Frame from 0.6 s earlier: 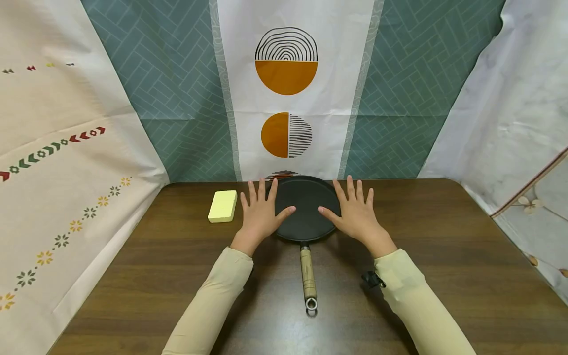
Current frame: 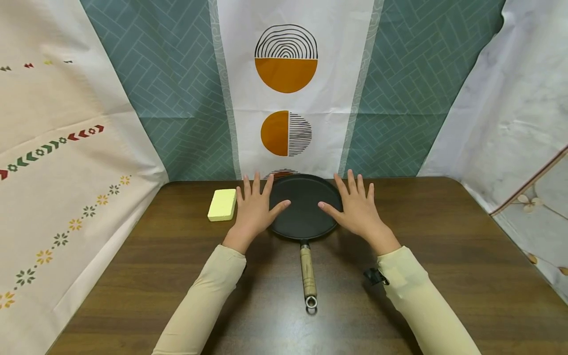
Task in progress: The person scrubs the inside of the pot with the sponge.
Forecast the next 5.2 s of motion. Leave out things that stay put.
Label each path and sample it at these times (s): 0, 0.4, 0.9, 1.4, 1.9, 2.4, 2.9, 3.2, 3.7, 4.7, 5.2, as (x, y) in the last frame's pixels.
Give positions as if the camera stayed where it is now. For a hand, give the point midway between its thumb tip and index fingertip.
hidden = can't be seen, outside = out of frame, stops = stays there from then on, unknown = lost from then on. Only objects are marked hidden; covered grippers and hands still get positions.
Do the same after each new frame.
yellow sponge: (222, 204) (222, 204) (222, 204) (222, 204) (222, 204) (222, 204) (226, 204) (225, 203) (227, 202) (232, 197) (246, 190)
left hand: (278, 187) (270, 184) (255, 179) (239, 179) (229, 184) (224, 190) (225, 197) (226, 200) (228, 204) (230, 200) (244, 195)

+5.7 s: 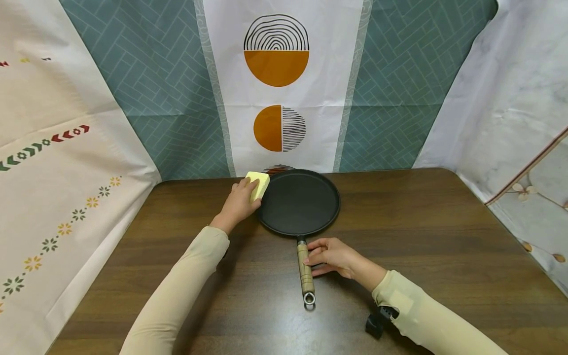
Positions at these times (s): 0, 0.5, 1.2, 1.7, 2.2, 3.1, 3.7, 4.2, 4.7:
yellow sponge: (256, 185) (278, 190) (287, 204) (288, 206) (291, 210) (300, 214) (310, 216) (316, 214) (320, 209)
left hand: (256, 189) (276, 195) (286, 211) (286, 213) (289, 218) (298, 222) (308, 224) (315, 222) (321, 216)

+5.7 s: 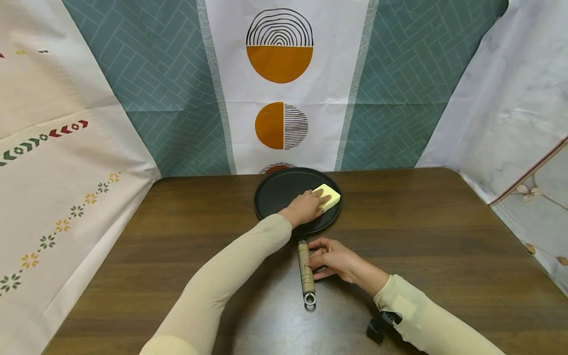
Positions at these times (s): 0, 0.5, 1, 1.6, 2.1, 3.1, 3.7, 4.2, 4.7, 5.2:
yellow sponge: (325, 198) (324, 192) (321, 189) (315, 185) (304, 180) (287, 180) (281, 183) (279, 185) (278, 187) hidden
left hand: (326, 203) (325, 196) (323, 192) (318, 188) (306, 182) (291, 182) (283, 184) (279, 187) (278, 191) unknown

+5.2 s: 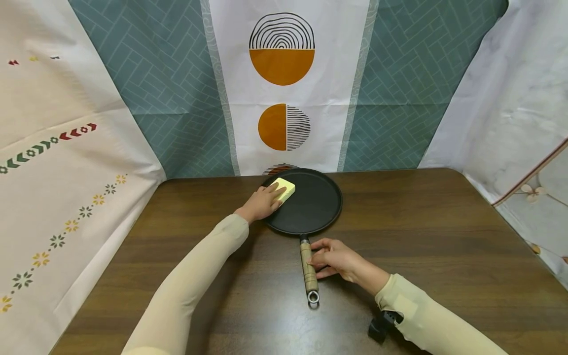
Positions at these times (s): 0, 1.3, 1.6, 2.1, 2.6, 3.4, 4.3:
yellow sponge: hidden (282, 199) (284, 202) (291, 208) (299, 211) (305, 207) (271, 187)

